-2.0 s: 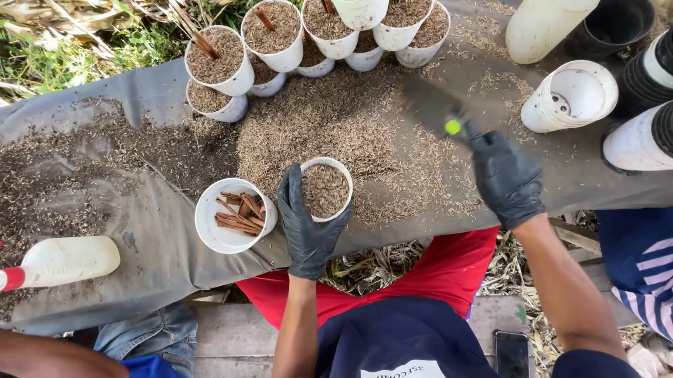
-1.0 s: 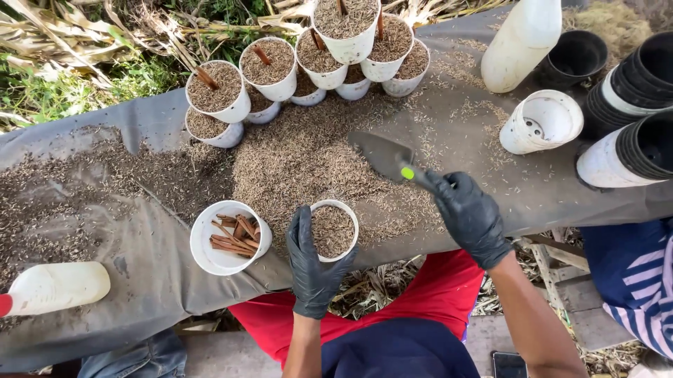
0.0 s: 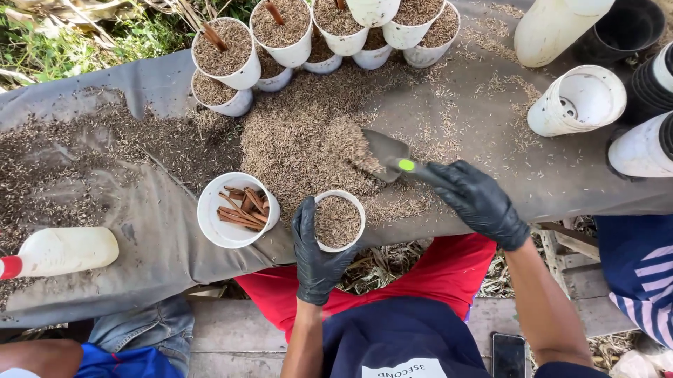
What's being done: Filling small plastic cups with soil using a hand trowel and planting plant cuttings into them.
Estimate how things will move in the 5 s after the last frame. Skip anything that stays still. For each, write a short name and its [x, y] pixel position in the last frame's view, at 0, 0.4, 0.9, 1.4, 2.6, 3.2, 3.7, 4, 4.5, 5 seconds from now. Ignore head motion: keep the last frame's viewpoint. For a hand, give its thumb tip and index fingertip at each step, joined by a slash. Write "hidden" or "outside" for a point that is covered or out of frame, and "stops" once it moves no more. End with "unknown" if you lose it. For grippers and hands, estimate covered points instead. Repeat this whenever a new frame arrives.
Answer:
grey hand trowel with green accents: [403, 164] [463, 146] [452, 138] [470, 135] [420, 144] [437, 136] [402, 153] [490, 147] [475, 152] [522, 174]
white plastic cup of soil: [338, 220] [342, 175] [360, 151] [372, 142] [335, 142] [329, 169] [332, 177] [326, 189] [332, 202] [330, 206]
left hand: [362, 240]/[306, 199] [365, 196]/[305, 149] [384, 168]/[334, 121] [392, 157]/[355, 112] [355, 164]/[314, 120] [356, 187]/[303, 144] [356, 194]/[307, 154] [348, 205]/[298, 171] [354, 216]/[304, 178] [353, 221]/[303, 184]
right hand: [438, 189]/[429, 175] [513, 172]/[512, 140] [522, 150]/[500, 120] [538, 144]/[513, 115] [451, 169]/[452, 153] [471, 162]/[463, 150] [435, 173]/[436, 165] [508, 187]/[519, 165] [485, 195]/[497, 179] [529, 226]/[542, 195]

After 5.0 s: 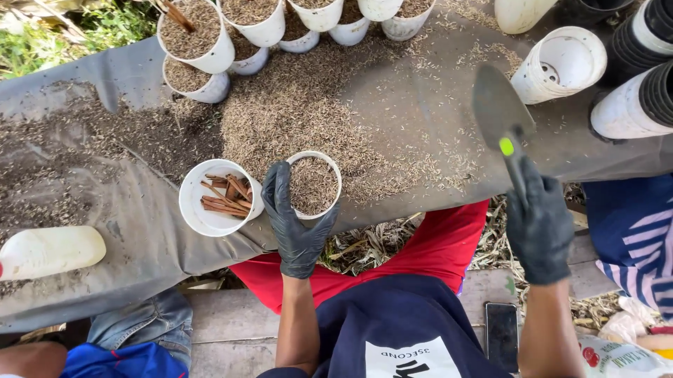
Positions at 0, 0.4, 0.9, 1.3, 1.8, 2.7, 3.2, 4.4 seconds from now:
grey hand trowel with green accents: [506, 142] [448, 179] [444, 136] [459, 148] [431, 152] [406, 156] [472, 192] [435, 189]
white plastic cup of soil: [312, 185] [314, 195] [307, 197] [309, 195] [308, 198] [309, 203] [301, 208] [299, 222]
left hand: [337, 199]/[282, 164] [340, 212]/[285, 175] [332, 212]/[278, 177] [334, 212]/[280, 176] [334, 212]/[279, 178] [333, 219]/[281, 190] [324, 224]/[272, 194] [324, 238]/[268, 209]
right hand: [514, 194]/[526, 161] [449, 228]/[455, 203] [467, 180]/[460, 154] [469, 193]/[472, 173] [439, 199]/[444, 175] [435, 198]/[419, 168] [525, 189]/[508, 177] [487, 167]/[467, 166]

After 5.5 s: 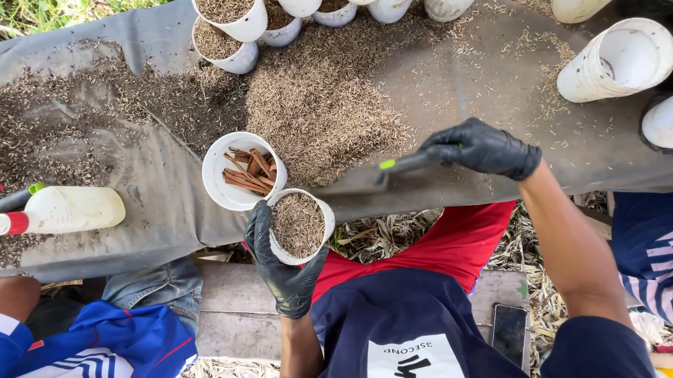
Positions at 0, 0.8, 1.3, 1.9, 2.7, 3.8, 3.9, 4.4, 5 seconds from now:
grey hand trowel with green accents: [386, 169] [478, 137] [394, 160] [439, 141] [500, 102] [516, 105] stops
white plastic cup of soil: [300, 226] [319, 213] [330, 215] [341, 202] [422, 128] stops
left hand: [328, 243]/[264, 210] [342, 231]/[291, 197] [355, 234]/[302, 193] [366, 221]/[315, 179] [432, 159]/[418, 100] [435, 170]/[421, 122] [436, 174]/[424, 129] [421, 175]/[420, 131] [355, 199]/[353, 170]
right hand: [429, 150]/[425, 154] [508, 185]/[514, 158] [420, 216]/[405, 187] [464, 186]/[449, 160] [513, 153]/[527, 134] [531, 150]/[553, 131] [524, 154]/[544, 138] [431, 162]/[433, 132] [441, 161]/[443, 131]

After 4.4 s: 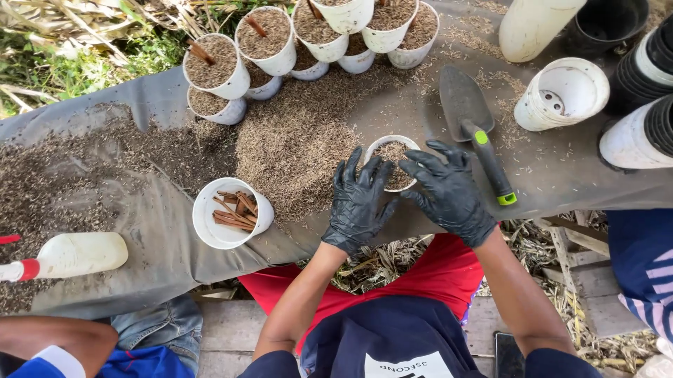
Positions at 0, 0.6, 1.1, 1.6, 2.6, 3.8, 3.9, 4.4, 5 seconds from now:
brown plant cutting: hidden hidden hidden [212, 208] [414, 205] [409, 162] [411, 159] [405, 157] [402, 155]
left hand: [397, 202]/[391, 162] [330, 228]/[325, 201] [244, 205]/[238, 186] [197, 208]/[184, 197] [378, 213]/[369, 208] [404, 189]/[379, 149] stops
right hand: [403, 190]/[402, 164] [412, 189]/[410, 162] [429, 180]/[433, 159] [435, 179]/[438, 162] [412, 200]/[409, 197] [399, 157]/[402, 154] [396, 156]/[400, 153] [392, 158]/[396, 154] [383, 159]/[389, 156]

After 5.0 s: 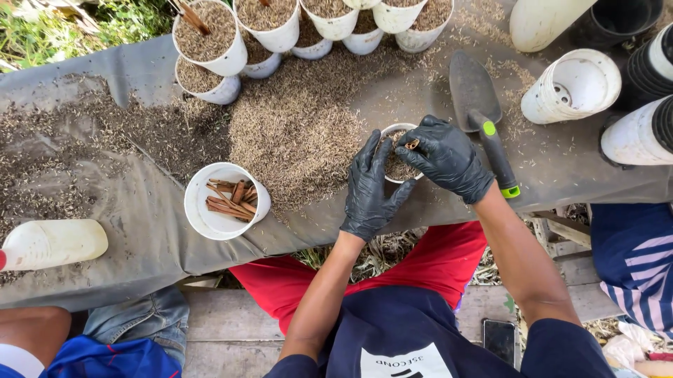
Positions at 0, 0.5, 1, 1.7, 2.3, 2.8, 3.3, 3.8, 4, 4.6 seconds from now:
left hand: [415, 179]/[390, 137] [416, 180]/[389, 138] [415, 181]/[388, 139] [416, 180]/[389, 138] [403, 194]/[390, 163] [406, 190]/[398, 154] [405, 186]/[399, 144] [402, 187]/[398, 147] [405, 187]/[404, 139] [405, 189]/[401, 145]
right hand: [391, 149]/[397, 146] [389, 153]/[396, 151] [389, 157]/[396, 147] [395, 155]/[402, 149] [408, 182]/[418, 165] [411, 179]/[415, 148] [408, 183]/[413, 146] [409, 182]/[417, 149] [408, 182]/[413, 146] [404, 185]/[410, 150]

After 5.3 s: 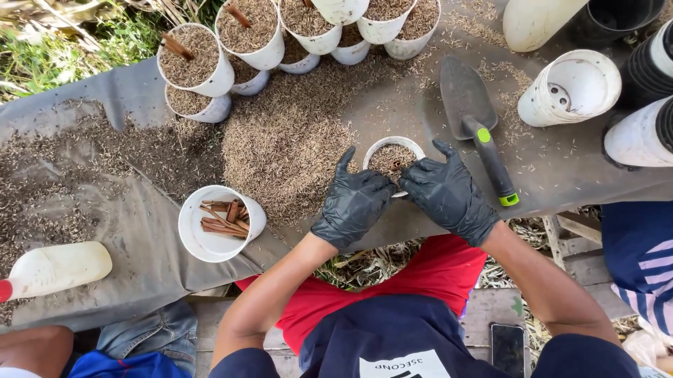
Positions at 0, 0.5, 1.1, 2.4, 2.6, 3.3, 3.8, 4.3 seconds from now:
left hand: [394, 194]/[392, 189] [392, 200]/[389, 175] [392, 196]/[390, 174] [386, 190]/[382, 183] [386, 190]/[386, 186] [389, 200]/[386, 181] [387, 208]/[380, 186] [394, 208]/[385, 171]
right hand: [399, 194]/[407, 180] [395, 202]/[398, 186] [393, 197]/[399, 181] [401, 196]/[410, 180] [403, 193]/[414, 179] [398, 199]/[407, 182] [393, 195]/[404, 186] [402, 200]/[406, 167]

